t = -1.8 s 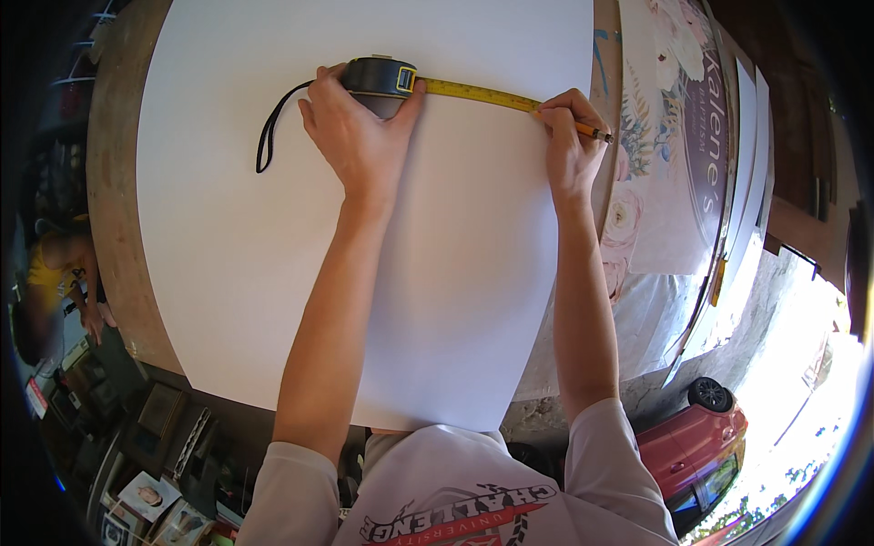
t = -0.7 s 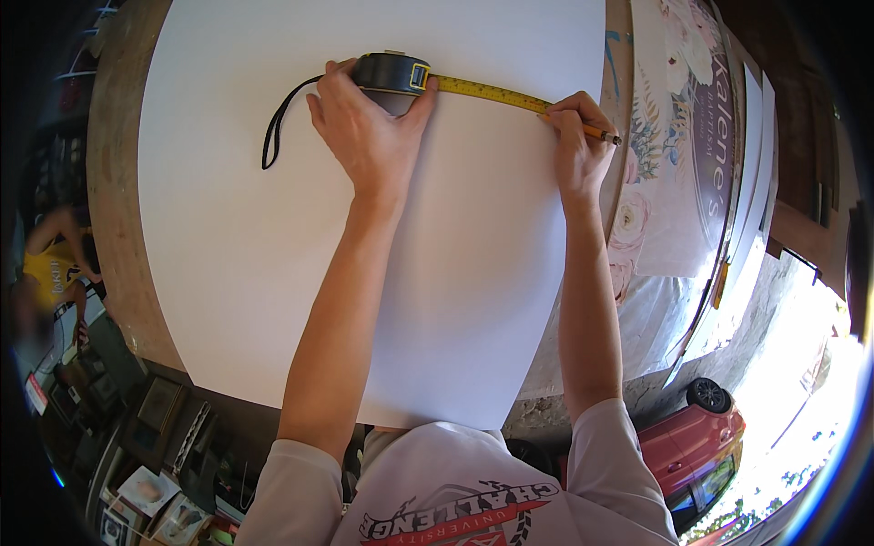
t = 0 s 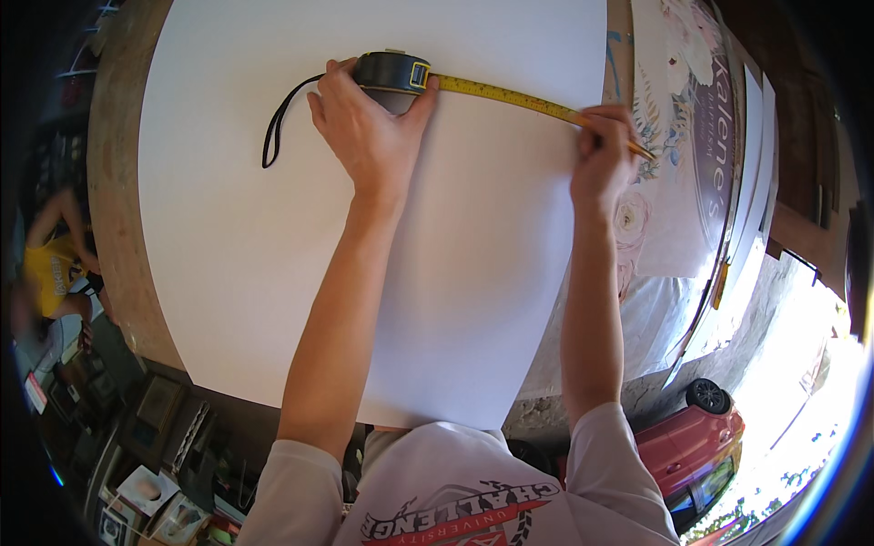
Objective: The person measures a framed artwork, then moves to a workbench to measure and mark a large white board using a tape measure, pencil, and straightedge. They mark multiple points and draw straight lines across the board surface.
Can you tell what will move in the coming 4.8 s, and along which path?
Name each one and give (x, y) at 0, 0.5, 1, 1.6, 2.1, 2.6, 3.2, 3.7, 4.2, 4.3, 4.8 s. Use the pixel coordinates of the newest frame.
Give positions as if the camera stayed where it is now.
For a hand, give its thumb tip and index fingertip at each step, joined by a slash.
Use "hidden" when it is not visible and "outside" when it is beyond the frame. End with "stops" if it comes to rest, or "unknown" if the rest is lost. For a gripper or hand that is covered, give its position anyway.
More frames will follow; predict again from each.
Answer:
black and yellow tape measure: (392, 75) (415, 76) (288, 400) (247, 398) (205, 389) (219, 365) (420, 76) (380, 55) (405, 42) (405, 44) (415, 46)
orange pencil: (617, 138) (579, 356) (533, 380) (471, 457) (529, 388) (583, 308) (555, 318) (595, 301) (593, 205) (581, 181) (574, 170)
large white board: (374, 168) (374, 168) (327, 158) (284, 256) (284, 213) (335, 169) stops
left hand: (432, 82)/(355, 62) (449, 94)/(383, 73) (296, 395)/(294, 385) (254, 405)/(249, 386) (208, 387)/(210, 377) (235, 356)/(195, 357) (455, 96)/(396, 44) (421, 72)/(358, 31) (441, 60)/(382, 21) (441, 62)/(383, 25) (446, 65)/(387, 21)
right hand: (601, 118)/(589, 116) (572, 333)/(573, 319) (516, 369)/(525, 361) (442, 449)/(446, 446) (453, 423)/(448, 415) (567, 293)/(571, 286) (536, 301)/(548, 287) (593, 281)/(580, 267) (579, 180)/(580, 173) (570, 162)/(574, 155) (559, 148)/(551, 150)

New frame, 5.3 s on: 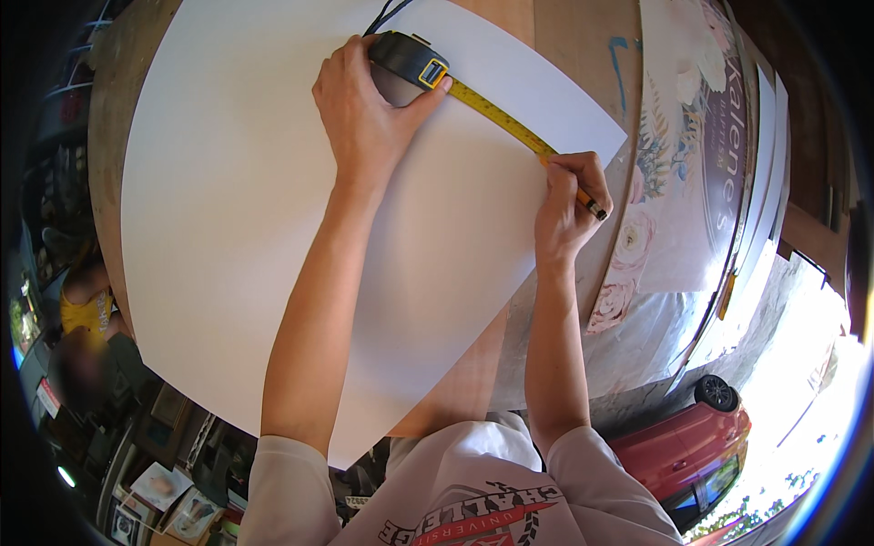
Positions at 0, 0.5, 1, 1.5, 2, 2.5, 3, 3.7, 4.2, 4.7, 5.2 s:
black and yellow tape measure: (410, 63) (412, 62) (413, 61) (414, 62) (425, 56) (251, 389) (248, 423) (55, 354) (373, 322) (351, 315) (355, 317)
orange pencil: (576, 191) (577, 190) (577, 192) (580, 192) (704, 199) (627, 85) (650, 64) (607, 267) (557, 373) (541, 375) (518, 355)
large white board: (341, 182) (341, 182) (341, 182) (341, 182) (341, 182) (292, 234) (279, 255) (234, 270) (313, 260) stops
left hand: (445, 81)/(378, 40) (447, 83)/(381, 39) (444, 79)/(381, 41) (444, 79)/(383, 40) (454, 87)/(398, 46) (269, 386)/(239, 384) (245, 426)/(246, 415) (64, 355)/(70, 341) (395, 317)/(338, 312) (382, 307)/(328, 302) (382, 304)/(325, 301)
right hand: (562, 167)/(552, 172) (563, 166)/(552, 172) (562, 167)/(551, 172) (561, 169)/(551, 172) (701, 161)/(685, 134) (607, 72)/(608, 49) (613, 49)/(622, 56) (600, 329)/(594, 323) (550, 362)/(555, 342) (529, 355)/(531, 345) (499, 336)/(494, 337)

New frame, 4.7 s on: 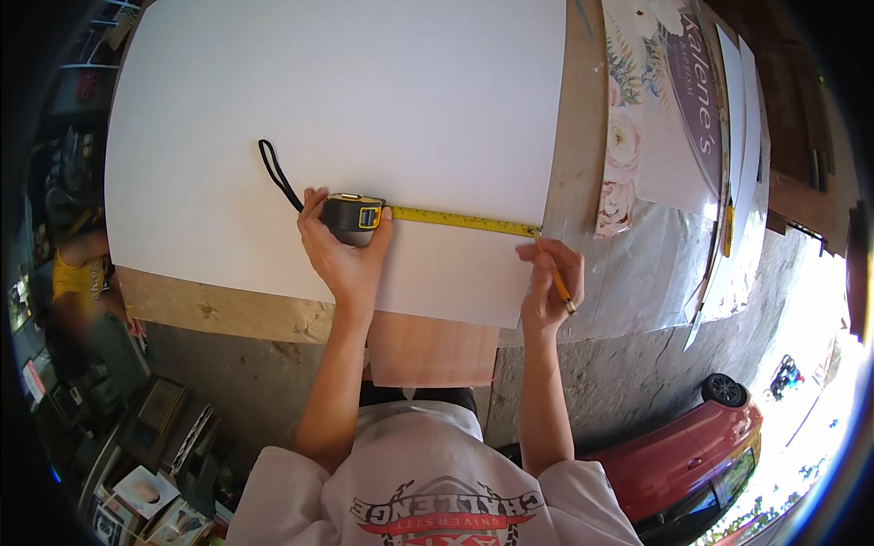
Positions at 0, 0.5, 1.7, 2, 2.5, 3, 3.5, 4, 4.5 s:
black and yellow tape measure: (352, 216) (356, 217) (362, 223) (361, 219) (360, 219) (357, 205) (402, 38) (411, 16) (418, 21)
orange pencil: (557, 277) (529, 258) (518, 261) (519, 257) (543, 262) (538, 282) (519, 345) (607, 125) (578, 74)
large white board: (335, 123) (335, 123) (335, 123) (335, 123) (335, 123) (340, 115) (347, 121) (360, 116) (360, 116)
left hand: (385, 211)/(331, 196) (385, 209)/(329, 192) (386, 218)/(332, 197) (385, 214)/(332, 193) (386, 215)/(332, 193) (392, 199)/(330, 178) (436, 47)/(382, 37) (443, 25)/(391, 9) (444, 30)/(392, 6)
right hand: (541, 253)/(542, 242) (506, 240)/(501, 238) (501, 242)/(495, 241) (500, 239)/(493, 238) (527, 240)/(519, 231) (522, 261)/(543, 242) (504, 329)/(526, 307) (592, 120)/(592, 118) (563, 67)/(554, 70)

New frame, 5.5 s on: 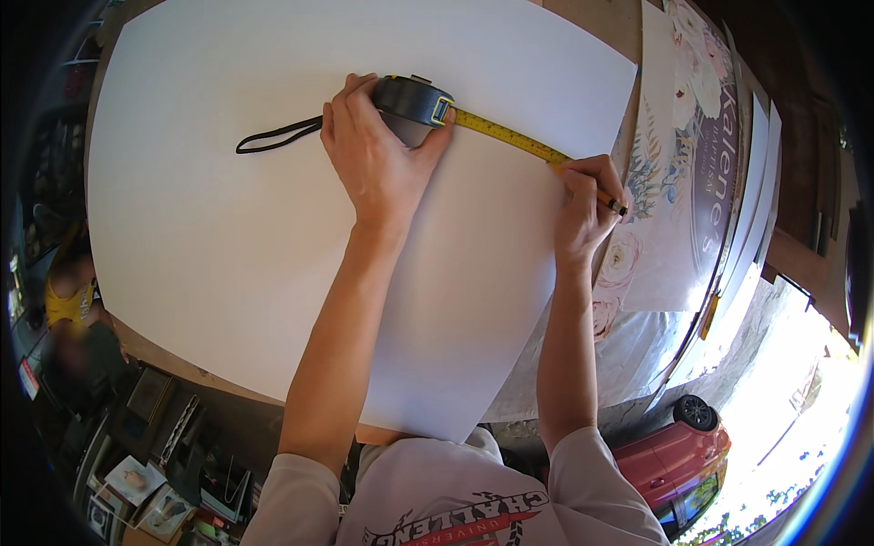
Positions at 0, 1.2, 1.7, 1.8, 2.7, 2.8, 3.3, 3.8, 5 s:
black and yellow tape measure: (412, 102) (415, 102) (431, 111) (425, 148) (257, 390) (253, 385) (146, 298) (103, 220) (364, 343)
orange pencil: (594, 191) (590, 189) (720, 173) (735, 115) outside outside (837, 333) (529, 378) (493, 380)
large white board: (352, 188) (352, 188) (352, 188) (352, 188) (269, 196) (263, 204) (364, 236) (327, 198) (336, 292)
left hand: (446, 111)/(381, 80) (447, 113)/(381, 80) (453, 126)/(395, 81) (441, 165)/(380, 118) (251, 398)/(255, 380) (249, 396)/(251, 375) (144, 306)/(158, 271) (120, 219)/(106, 206) (385, 335)/(338, 338)
right hand: (579, 172)/(569, 174) (573, 172)/(563, 174) (714, 136)/(700, 112) (733, 87)/(710, 64) outside outside (835, 305)/(829, 292) (524, 360)/(515, 363) (483, 365)/(484, 362)

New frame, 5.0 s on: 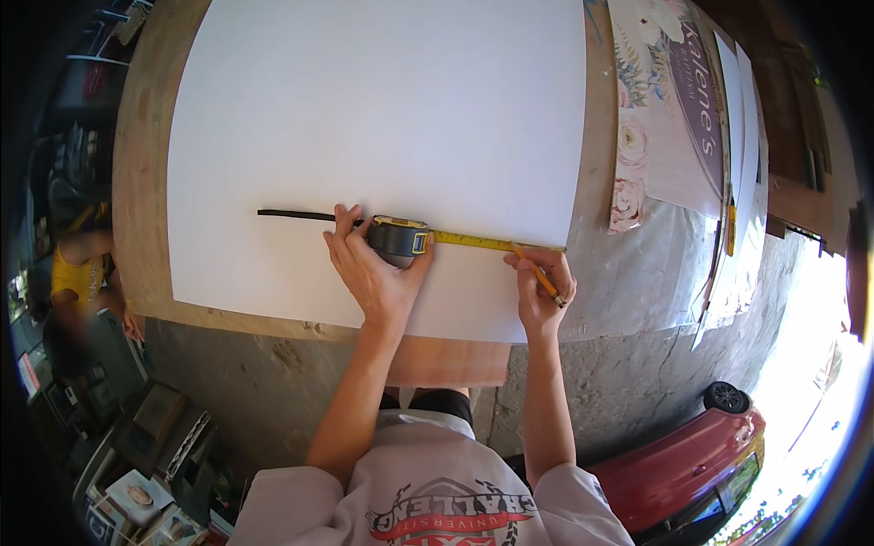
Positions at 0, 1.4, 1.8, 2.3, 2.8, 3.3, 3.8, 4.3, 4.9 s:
black and yellow tape measure: (399, 238) (400, 242) (401, 241) (397, 237) (326, 136) (425, 23) (427, 5) (434, 8) (439, 7)
orange pencil: (539, 276) (545, 277) (545, 276) (622, 291) (573, 228) (547, 339) (647, 178) (583, 47) (581, 46)
large white board: (378, 134) (378, 134) (378, 134) (378, 134) (390, 93) (391, 118) (404, 104) stops
left hand: (420, 235)/(372, 223) (425, 239)/(372, 221) (425, 237)/(372, 222) (420, 235)/(374, 224) (367, 132)/(304, 125) (454, 35)/(396, 20) (454, 16)/(401, 3) (460, 20)/(409, 3) (463, 20)/(412, 0)
right hand: (526, 261)/(526, 255) (529, 264)/(524, 262) (531, 265)/(525, 261) (625, 266)/(618, 250) (565, 211)/(576, 189) (538, 321)/(560, 291) (634, 155)/(636, 152) (566, 37)/(558, 42) (567, 37)/(557, 42)

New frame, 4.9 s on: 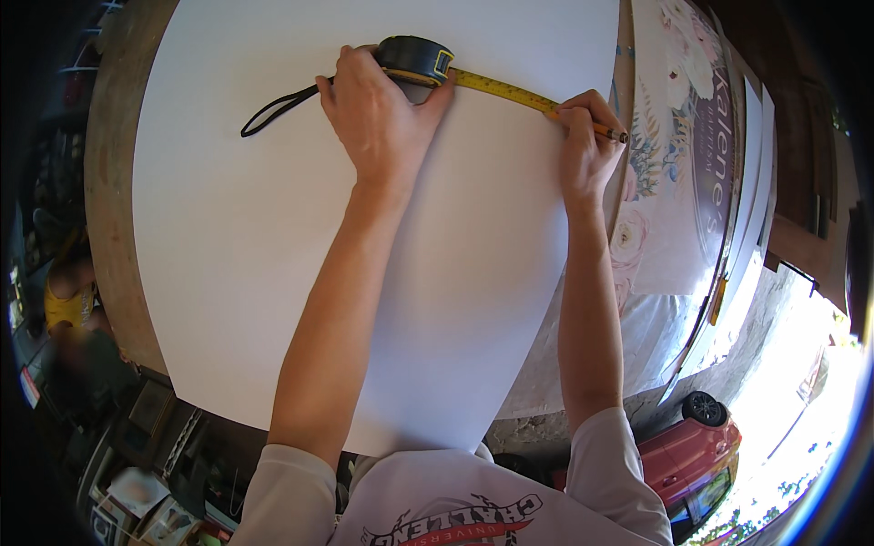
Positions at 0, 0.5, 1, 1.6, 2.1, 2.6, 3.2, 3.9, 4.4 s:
black and yellow tape measure: (415, 60) (416, 62) (416, 59) (347, 341) (291, 419) (227, 440) (30, 264) (161, 338) (209, 379)
orange pencil: (593, 126) (593, 126) (594, 126) (643, 167) (682, 159) (770, 144) (590, 497) (604, 372) (561, 364)
large white board: (373, 182) (373, 182) (373, 182) (331, 179) (328, 204) (280, 287) (271, 146) (332, 163) (275, 175)
left hand: (447, 75)/(379, 53) (446, 78)/(377, 52) (448, 78)/(378, 55) (374, 350)/(307, 327) (292, 426)/(291, 412) (230, 436)/(230, 423) (33, 257)/(37, 245) (166, 335)/(150, 331) (222, 378)/(195, 375)
right hand: (577, 110)/(563, 116) (577, 110)/(564, 116) (576, 114)/(563, 123) (625, 155)/(617, 156) (605, 127)/(605, 138) (773, 103)/(735, 120) (588, 482)/(601, 457) (593, 363)/(596, 362) (540, 360)/(546, 365)

